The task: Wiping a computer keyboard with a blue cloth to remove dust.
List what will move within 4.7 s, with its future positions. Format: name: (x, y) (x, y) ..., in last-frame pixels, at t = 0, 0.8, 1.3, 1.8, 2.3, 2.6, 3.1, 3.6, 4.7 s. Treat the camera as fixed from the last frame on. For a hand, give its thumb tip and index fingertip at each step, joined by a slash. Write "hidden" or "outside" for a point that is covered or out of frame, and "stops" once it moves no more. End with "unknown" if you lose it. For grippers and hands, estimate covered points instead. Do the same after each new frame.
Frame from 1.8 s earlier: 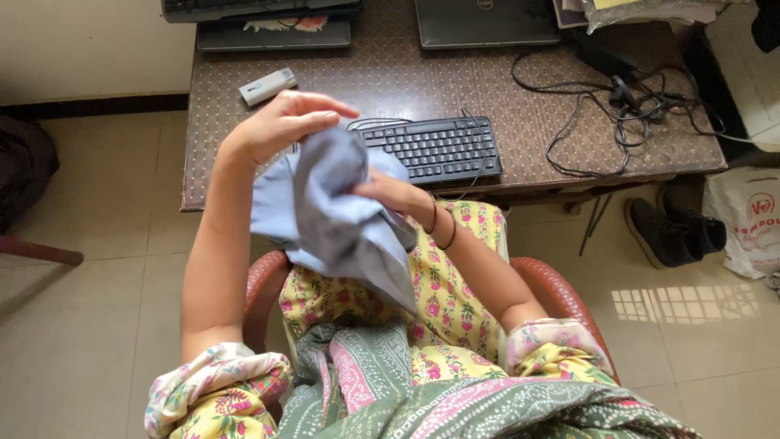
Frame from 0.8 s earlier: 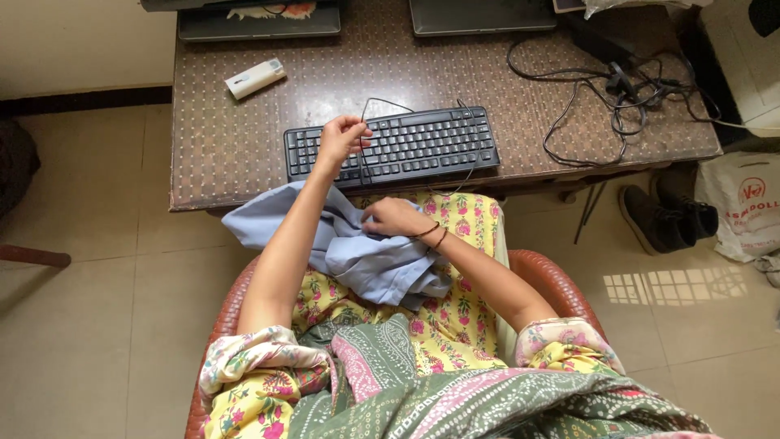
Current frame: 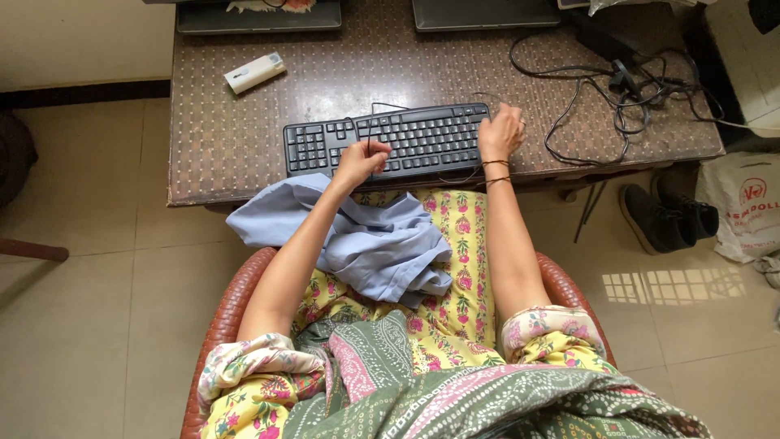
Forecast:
thin black keyboard cable: (375, 119) (419, 99) (464, 137) (429, 114) (395, 158) (409, 150) (413, 150) (418, 182) (348, 131)
left hand: (386, 154)/(389, 150) (398, 175)/(412, 145) (394, 182)/(408, 158) (402, 151)/(400, 147) (340, 129)/(342, 124) (287, 149)/(283, 137) (294, 163)/(273, 156) (278, 140)/(283, 160) (282, 145)/(289, 147)
right hand: (488, 120)/(496, 107) (511, 145)/(502, 126) (568, 22)/outside (456, 97)/(436, 62) (405, 169)/(396, 150) (403, 162)/(391, 152) (398, 163)/(398, 161) (376, 203)/(388, 203) (324, 173)/(314, 180)

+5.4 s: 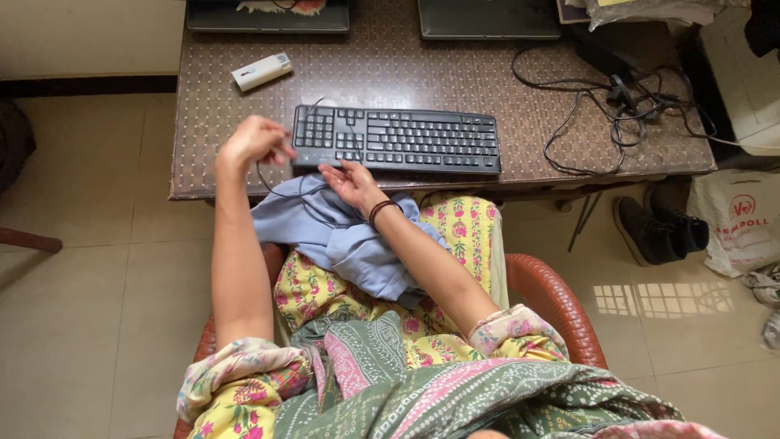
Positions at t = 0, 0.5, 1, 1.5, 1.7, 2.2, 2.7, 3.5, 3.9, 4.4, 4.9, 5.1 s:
blue cloth: (346, 237) (346, 237) (346, 237) (346, 237) (339, 234) (388, 219) (433, 180) (421, 210) (448, 172) (412, 203) (417, 201) (420, 200)
thin black keyboard cable: (274, 177) (307, 183) (301, 167) (309, 192) (323, 196) (345, 185) (339, 208) (341, 208) (323, 200) (281, 154) (253, 137) (254, 137)
left hand: (281, 136)/(291, 135) (333, 146)/(347, 151) (242, 175)/(222, 165) (368, 173)/(367, 135) (353, 200)/(367, 162) (340, 185)/(339, 176) (350, 180)/(349, 183) (388, 133)/(393, 138) (148, 82)/(164, 104) (141, 75)/(156, 99) (291, 147)/(280, 144) (292, 152)/(285, 150)
right hand: (342, 161)/(329, 167) (359, 196)/(340, 195) (395, 169)/(382, 169) (341, 231)/(347, 191) (355, 273)/(356, 226) (498, 178)/(466, 176) (471, 94)/(483, 64) (456, 140)/(441, 149) (528, 106)/(519, 91) (391, 150)/(400, 126) (439, 143)/(442, 135) (443, 148)/(457, 115)

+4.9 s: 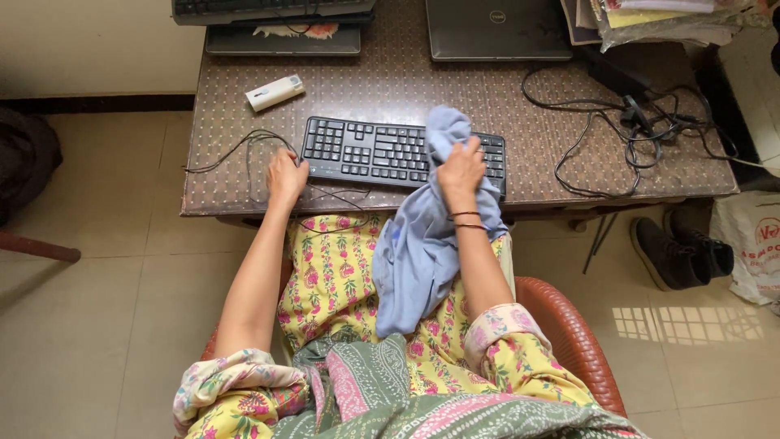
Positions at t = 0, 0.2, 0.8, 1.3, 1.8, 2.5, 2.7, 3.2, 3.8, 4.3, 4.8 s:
blue cloth: (429, 219) (432, 219) (408, 208) (410, 206) (409, 207) (406, 216) (403, 216) (429, 220) (412, 217) (453, 214) (414, 220)
black computer keyboard: (403, 156) (405, 156) (414, 159) (417, 160) stops
left hand: (305, 162)/(294, 159) (305, 166)/(298, 165) (316, 193)/(311, 181) stops
right hand: (451, 159)/(453, 151) (454, 164)/(468, 131) (345, 185)/(326, 159) (343, 162)/(340, 137) (340, 187)/(320, 165) (340, 196)/(327, 175) (340, 198)/(323, 176) (454, 147)/(459, 138) (407, 143)/(396, 128) (514, 143)/(518, 140) (381, 174)/(383, 157)

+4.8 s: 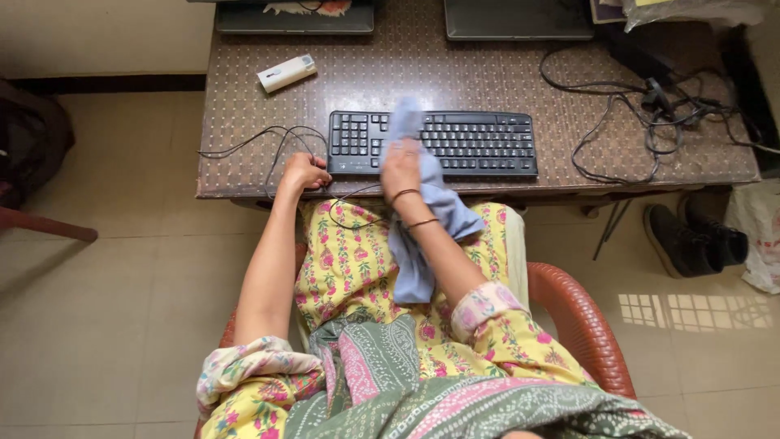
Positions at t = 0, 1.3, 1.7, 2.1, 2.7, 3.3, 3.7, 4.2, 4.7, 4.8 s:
blue cloth: (424, 207) (425, 203) (419, 200) (413, 193) (418, 204) (410, 193) (413, 198) (460, 203) (438, 203) (425, 205)
left hand: (329, 179)/(324, 169) (335, 172)/(331, 166) (340, 167)/(333, 167) (341, 165)/(333, 169) (339, 163)/(333, 167) (337, 167)/(331, 165) (338, 168)/(333, 165) stops
right hand: (391, 161)/(394, 143) (407, 126)/(409, 111) (372, 152)/(380, 125) (341, 142)/(343, 118) (347, 180)/(342, 153) (385, 121)/(400, 99) (352, 147)/(350, 121) (509, 136)/(525, 118) (432, 137)/(439, 128) (399, 146)/(404, 131)

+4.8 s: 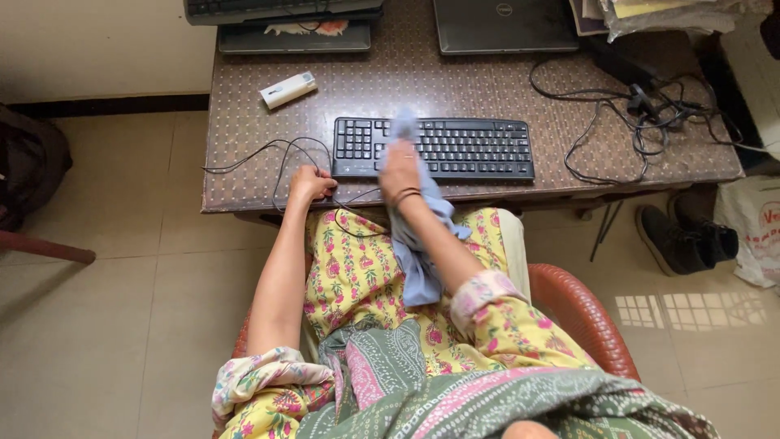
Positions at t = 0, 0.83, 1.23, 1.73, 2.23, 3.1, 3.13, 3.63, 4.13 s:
blue cloth: (417, 213) (466, 215) (426, 211) (408, 198) (405, 198) (464, 198) (467, 199) (482, 200) (479, 202)
black computer keyboard: (433, 149) (436, 148) (442, 143) (442, 144) (441, 144) (449, 144) (449, 144) (442, 142) (427, 141)
thin black keyboard cable: (285, 152) (306, 159) stops
left hand: (334, 182)/(329, 180) (309, 156)/(294, 149) (362, 169)/(336, 143) (363, 174)/(323, 137) (362, 176)/(329, 141) (380, 153)/(374, 149) (386, 155)/(385, 155) (428, 163)/(431, 170) (454, 171)/(463, 181)
right hand: (388, 157)/(392, 142) (518, 149)/(527, 139) (396, 131)/(400, 117) (353, 135)/(361, 106) (377, 133)/(373, 113) (498, 126)/(507, 108) (503, 125)/(514, 108) (536, 142)/(543, 127) (494, 130)/(503, 125)

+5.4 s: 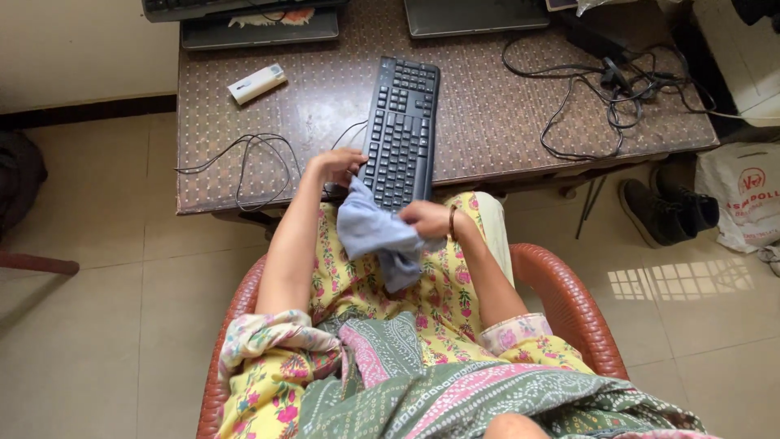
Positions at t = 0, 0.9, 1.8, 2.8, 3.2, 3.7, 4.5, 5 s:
blue cloth: (383, 234) (408, 199) (404, 194) (411, 200) (413, 200) (414, 201) (415, 193) (383, 191)
black computer keyboard: (400, 137) (390, 159) stops
thin black keyboard cable: (253, 156) (253, 156) (223, 150) (407, 82) (353, 91) (347, 80) (343, 94) (343, 94)
left hand: (369, 158)/(371, 164) (358, 135)/(355, 131) (268, 186)/(265, 180) (465, 10)/(465, 20) (252, 116)/(252, 99) (218, 87)/(221, 80) (258, 123)/(257, 129) (294, 193)/(286, 190)
right hand: (403, 229)/(399, 224) (423, 112)/(427, 102) (350, 215)/(325, 168) (356, 210)/(338, 172) (353, 201)/(344, 173) (354, 200)/(345, 173) (424, 158)/(417, 136) (336, 163)/(323, 139)

